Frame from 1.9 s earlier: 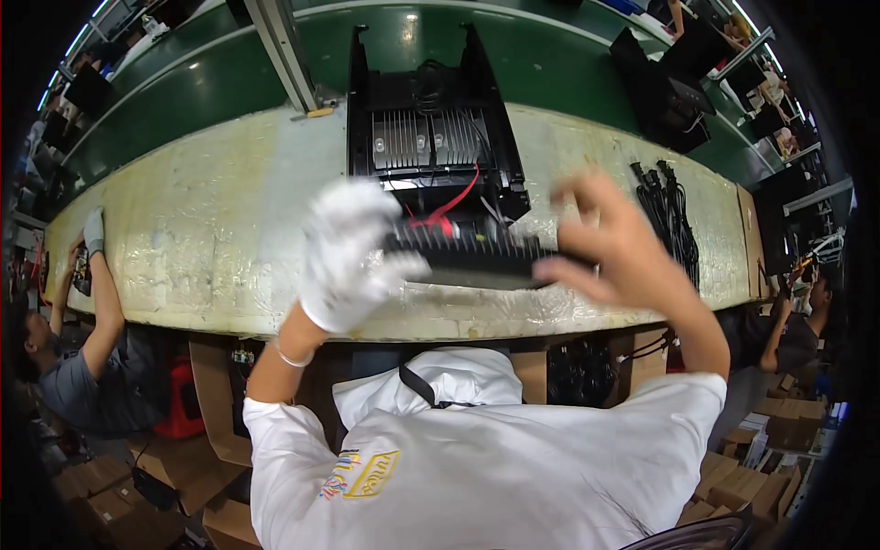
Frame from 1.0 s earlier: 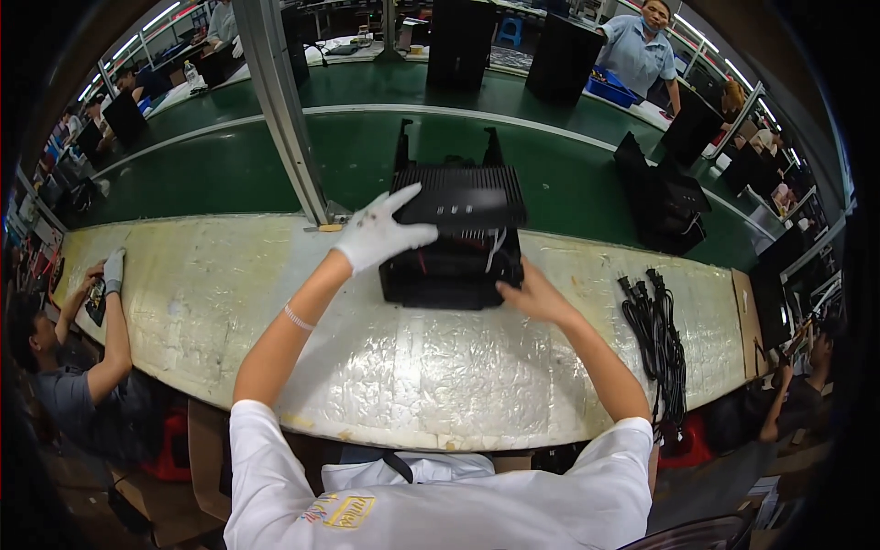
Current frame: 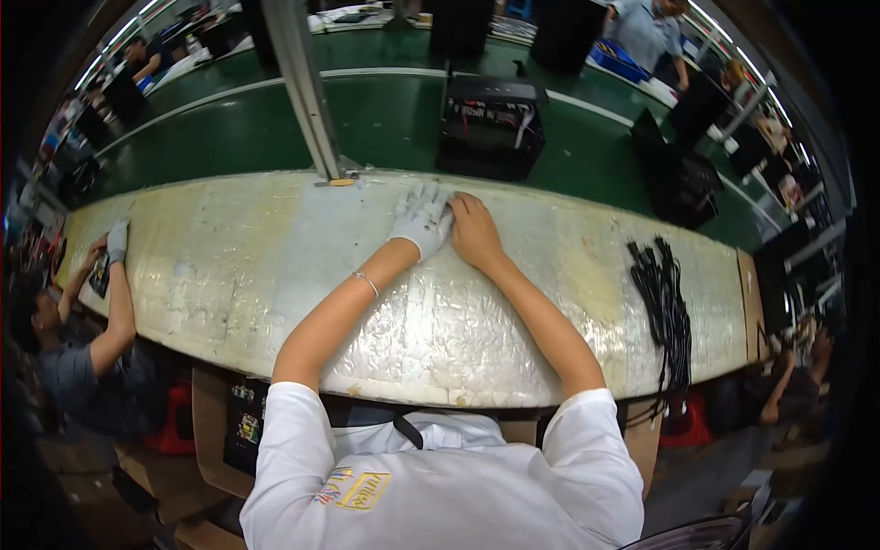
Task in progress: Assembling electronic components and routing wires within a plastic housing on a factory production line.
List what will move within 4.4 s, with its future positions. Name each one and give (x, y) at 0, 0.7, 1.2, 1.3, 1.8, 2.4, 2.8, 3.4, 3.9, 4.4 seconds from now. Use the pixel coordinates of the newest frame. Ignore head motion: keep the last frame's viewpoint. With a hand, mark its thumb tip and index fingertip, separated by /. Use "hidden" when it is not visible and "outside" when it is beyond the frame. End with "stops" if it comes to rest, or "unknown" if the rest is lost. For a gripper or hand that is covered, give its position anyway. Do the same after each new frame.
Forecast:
pile of pale cable ties: (594, 282) (594, 282) (582, 276) (579, 283) (564, 298) stops
small dark metal piece: hidden hidden hidden hidden hidden hidden (631, 236) (594, 279) (649, 361) (706, 324)
right hand: (456, 220)/(451, 200) (457, 217)/(458, 204) (600, 283)/(602, 271) (596, 296)/(600, 281) (637, 298)/(682, 276) (651, 293)/(674, 298) (626, 246)/(628, 244) (603, 279)/(596, 281) (643, 361)/(642, 361) (704, 323)/(708, 328)

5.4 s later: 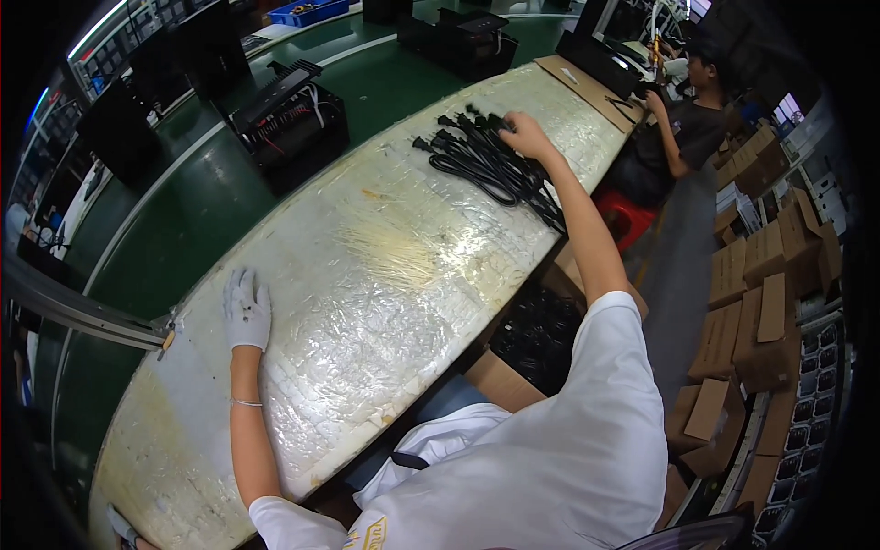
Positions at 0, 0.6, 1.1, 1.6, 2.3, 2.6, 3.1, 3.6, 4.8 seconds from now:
bundle of black power cords: (495, 165) (480, 188) (473, 194) stops
right hand: (497, 134)/(502, 122) (467, 194)/(477, 142) (328, 331)/(297, 308) (254, 298)/(246, 280) (272, 391)/(263, 379) (278, 408)/(271, 401) (261, 406)/(243, 385) (257, 405)/(241, 387) (264, 416)/(236, 379)

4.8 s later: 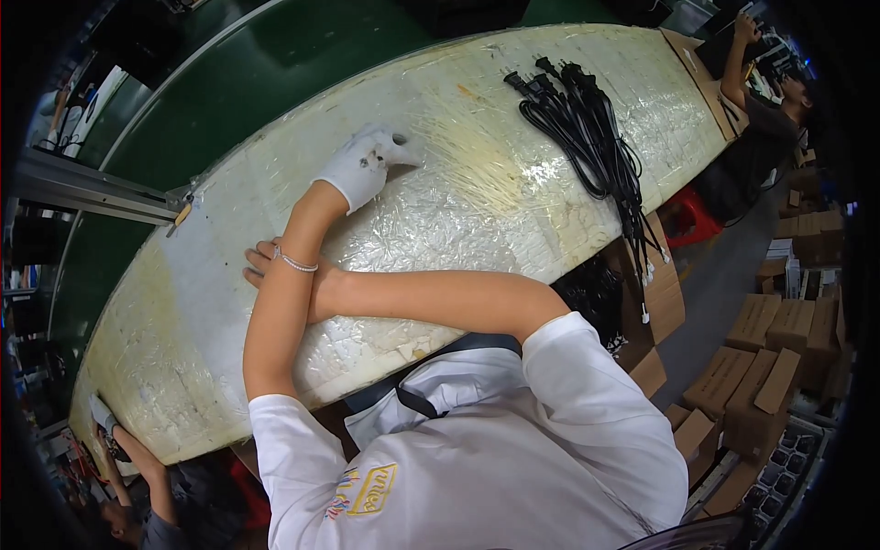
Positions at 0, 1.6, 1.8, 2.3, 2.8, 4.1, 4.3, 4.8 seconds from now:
left hand: (382, 161)/(410, 161) (385, 162)/(415, 160) (386, 157)/(408, 144) (386, 179)/(423, 177) (400, 199)/(406, 175) (394, 175)/(399, 160) (388, 160)/(395, 134) (395, 160)/(396, 126)
right hand: (275, 313)/(253, 266) (274, 313)/(253, 268) (275, 311)/(255, 268) (273, 311)/(252, 267) (275, 302)/(251, 272) (277, 301)/(256, 272) (276, 304)/(254, 268) (284, 286)/(256, 259)

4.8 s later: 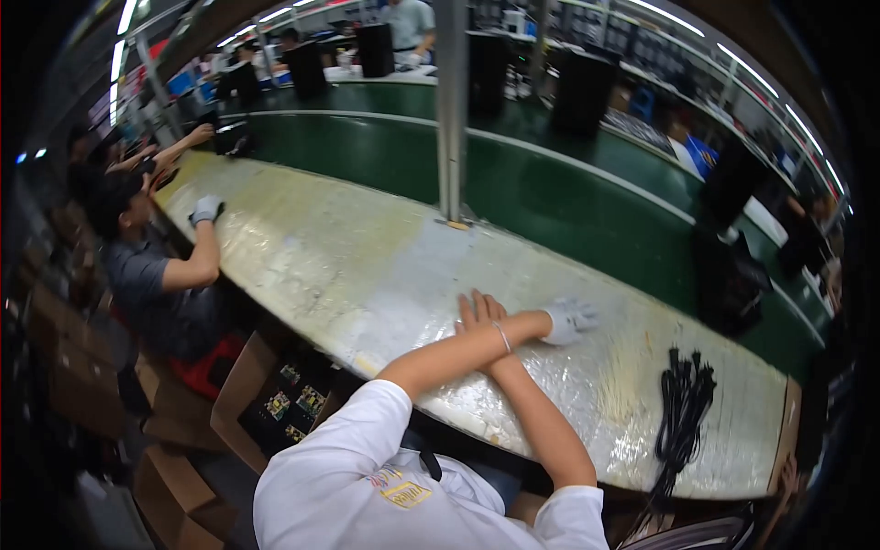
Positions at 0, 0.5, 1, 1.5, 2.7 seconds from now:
left hand: (580, 339)/(598, 323) (575, 348)/(588, 328) (575, 356)/(587, 327) (580, 347)/(590, 312) (525, 266)/(516, 241)
right hand: (457, 327)/(465, 296) (466, 321)/(470, 298) (468, 322)/(472, 300) (475, 330)/(474, 304) (434, 453)/(299, 420)

